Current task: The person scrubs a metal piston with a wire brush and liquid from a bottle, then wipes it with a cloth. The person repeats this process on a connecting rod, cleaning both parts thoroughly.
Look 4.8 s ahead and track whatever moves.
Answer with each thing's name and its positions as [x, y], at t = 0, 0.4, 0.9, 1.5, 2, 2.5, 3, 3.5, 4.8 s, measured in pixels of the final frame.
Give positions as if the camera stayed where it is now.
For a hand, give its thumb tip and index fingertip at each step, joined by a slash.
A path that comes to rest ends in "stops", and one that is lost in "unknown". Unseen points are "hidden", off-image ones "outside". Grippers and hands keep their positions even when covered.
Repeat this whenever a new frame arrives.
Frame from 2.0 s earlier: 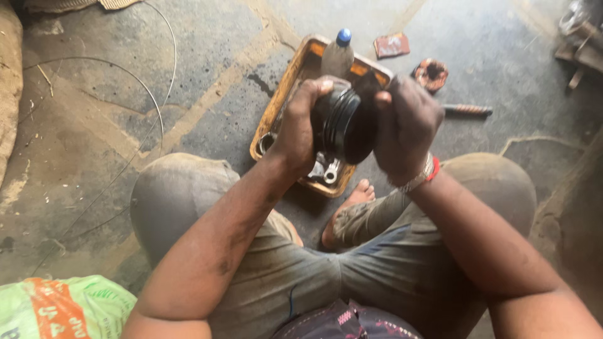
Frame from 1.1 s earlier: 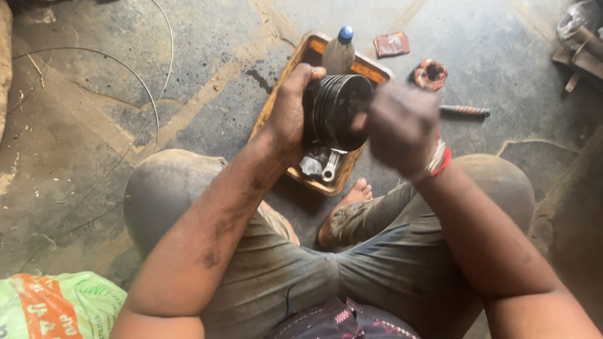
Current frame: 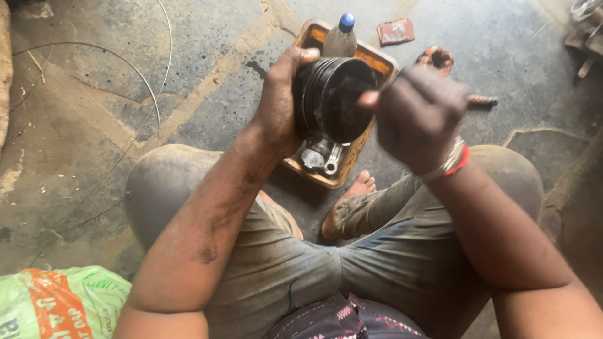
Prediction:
large dark metal piston: [335, 99] [335, 101] [328, 91] [331, 88] [322, 87] [313, 79] [308, 78] [311, 81] [313, 76]
flat metal scraper blade: [364, 92] [365, 94] [353, 90] [371, 59] [371, 60] [364, 70] [365, 79] [367, 71] [371, 65]
left hand: [302, 50]/[337, 78] [302, 49]/[337, 77] [293, 49]/[336, 71] [290, 50]/[333, 63] [275, 54]/[324, 48] [257, 53]/[308, 35] [249, 44]/[306, 29] [257, 44]/[313, 35] [255, 45]/[316, 29]
right hand: [361, 98]/[395, 117] [371, 97]/[402, 122] [353, 94]/[381, 112] [359, 77]/[386, 107] [355, 79]/[383, 111] [356, 77]/[386, 107] [361, 88]/[390, 117] [360, 84]/[397, 111] [374, 73]/[396, 99]

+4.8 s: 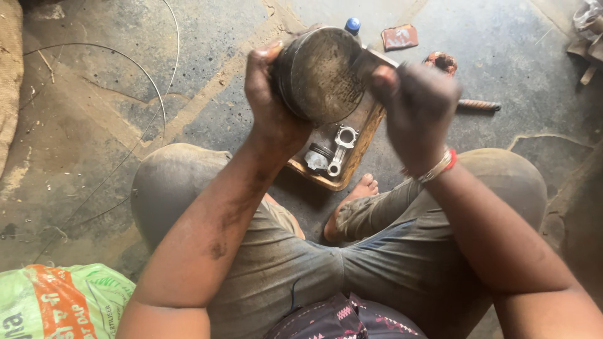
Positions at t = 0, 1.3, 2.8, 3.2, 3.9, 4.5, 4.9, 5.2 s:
large dark metal piston: [318, 75] [333, 87] [322, 75] [315, 78] [324, 80] [329, 82] [326, 76] [321, 81]
flat metal scraper blade: [374, 66] [366, 79] [361, 58] [352, 83] [361, 64] [374, 43] [373, 46] [363, 70]
left hand: [263, 45]/[321, 30] [301, 42]/[347, 75] [276, 64]/[302, 43] [274, 63]/[305, 41] [287, 63]/[318, 41] [282, 64]/[318, 42] [277, 59]/[314, 39] [275, 58]/[316, 36]
right hand: [377, 73]/[398, 99] [367, 75]/[396, 101] [363, 73]/[359, 77] [354, 74]/[368, 97] [359, 75]/[386, 99] [366, 66]/[390, 94] [363, 54]/[381, 84] [362, 77]/[385, 100]

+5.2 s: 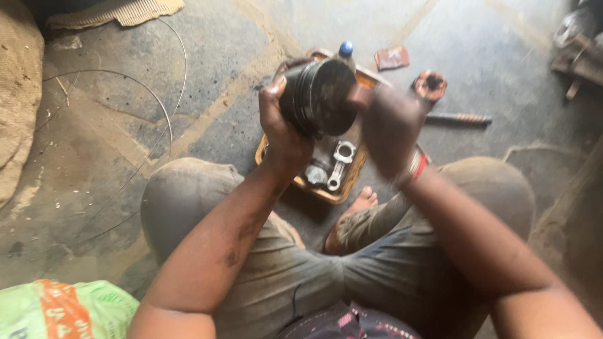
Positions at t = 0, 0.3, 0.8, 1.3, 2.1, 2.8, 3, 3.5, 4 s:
large dark metal piston: [318, 97] [317, 96] [315, 93] [310, 83] [309, 92] [302, 81] [298, 82] [350, 93] [323, 99]
flat metal scraper blade: [357, 87] [343, 108] [346, 94] [349, 64] [352, 87] [367, 118] [370, 136] [369, 118] [368, 99]
left hand: [276, 76]/[313, 57] [273, 75]/[313, 58] [275, 78]/[306, 60] [273, 77]/[296, 57] [285, 92]/[288, 69] [257, 77]/[289, 55] [255, 70]/[288, 58] [303, 74]/[361, 76] [290, 74]/[319, 59]
right hand: [356, 92]/[379, 113] [341, 97]/[370, 119] [345, 99]/[373, 117] [350, 81]/[345, 84] [355, 96]/[348, 109] [377, 66]/[361, 103] [390, 71]/[345, 83] [332, 130]/[363, 55] [359, 113]/[378, 103]

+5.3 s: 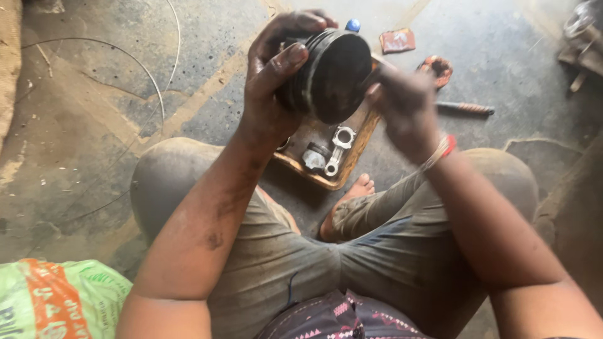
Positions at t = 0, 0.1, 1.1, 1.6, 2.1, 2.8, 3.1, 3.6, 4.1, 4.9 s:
large dark metal piston: [326, 75] [323, 79] [325, 66] [327, 58] [324, 54] [318, 66] [315, 73] [317, 73] [314, 75] [314, 79]
flat metal scraper blade: [372, 79] [366, 91] [375, 59] [379, 46] [375, 44] [362, 78] [367, 72] [372, 70] [368, 72] [361, 93]
left hand: [295, 59]/[316, 38] [293, 58]/[315, 37] [292, 54]/[313, 35] [296, 42]/[314, 27] [292, 48]/[311, 34] [265, 32]/[307, 24] [264, 40]/[304, 32] [252, 38]/[304, 28] [249, 46]/[298, 34] [250, 44]/[300, 31]
right hand: [367, 90]/[370, 82] [363, 94]/[371, 97] [369, 69]/[370, 86] [372, 63]/[373, 83] [367, 62]/[374, 86] [359, 82]/[371, 99] [362, 79]/[360, 85] [371, 84]/[370, 90] [362, 80]/[367, 97] [356, 94]/[377, 107]

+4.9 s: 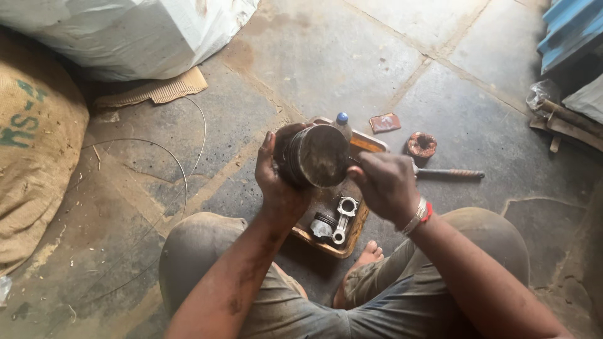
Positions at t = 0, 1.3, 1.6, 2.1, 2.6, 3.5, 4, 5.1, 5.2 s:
large dark metal piston: [314, 155] [310, 148] [312, 149] [313, 150] [301, 143] [303, 144] [305, 147] stops
flat metal scraper blade: [352, 163] [349, 144] [351, 146] [353, 139] [364, 181] [362, 185] [359, 162] hidden hidden
left hand: [265, 134]/[301, 123] [264, 136]/[301, 123] [264, 137]/[300, 123] [265, 136]/[300, 121] [254, 129]/[292, 112] [256, 130]/[292, 115] [256, 130]/[294, 117] [255, 129]/[296, 118] [259, 128]/[300, 118]
right hand: [348, 164]/[367, 173] [347, 153]/[361, 165] [349, 157]/[352, 168] [354, 151]/[350, 163] [361, 149]/[350, 160] [349, 158]/[342, 160] [354, 154]/[348, 149] [341, 175]/[326, 164] [343, 182]/[332, 150]

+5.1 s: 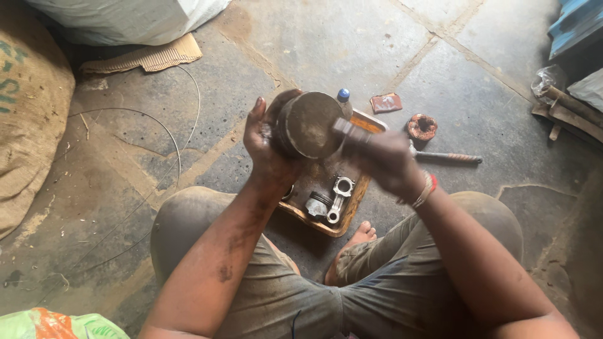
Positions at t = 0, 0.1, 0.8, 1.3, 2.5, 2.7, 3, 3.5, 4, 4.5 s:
large dark metal piston: [308, 126] [309, 127] [308, 123] [304, 123] [320, 121] [333, 119] [339, 116] [311, 96] [292, 85] [314, 108]
flat metal scraper blade: hidden hidden [356, 128] [363, 121] [361, 111] [369, 117] [392, 104] [393, 122] [365, 140] [344, 128]
left hand: [254, 101]/[298, 92] [259, 101]/[303, 92] [261, 98]/[302, 90] [265, 100]/[295, 93] [289, 97]/[322, 106] [322, 106]/[338, 107] [314, 103]/[351, 108] [282, 97]/[310, 83] [274, 88]/[293, 68] [321, 111]/[314, 81]
right hand: [343, 155]/[329, 142] [345, 162]/[337, 127] [353, 132]/[351, 112] [359, 132]/[355, 122] [355, 119]/[356, 99] [361, 121]/[357, 98] [393, 101]/[377, 95] [386, 125]/[379, 115] [361, 151]/[361, 149] [342, 149]/[341, 143]

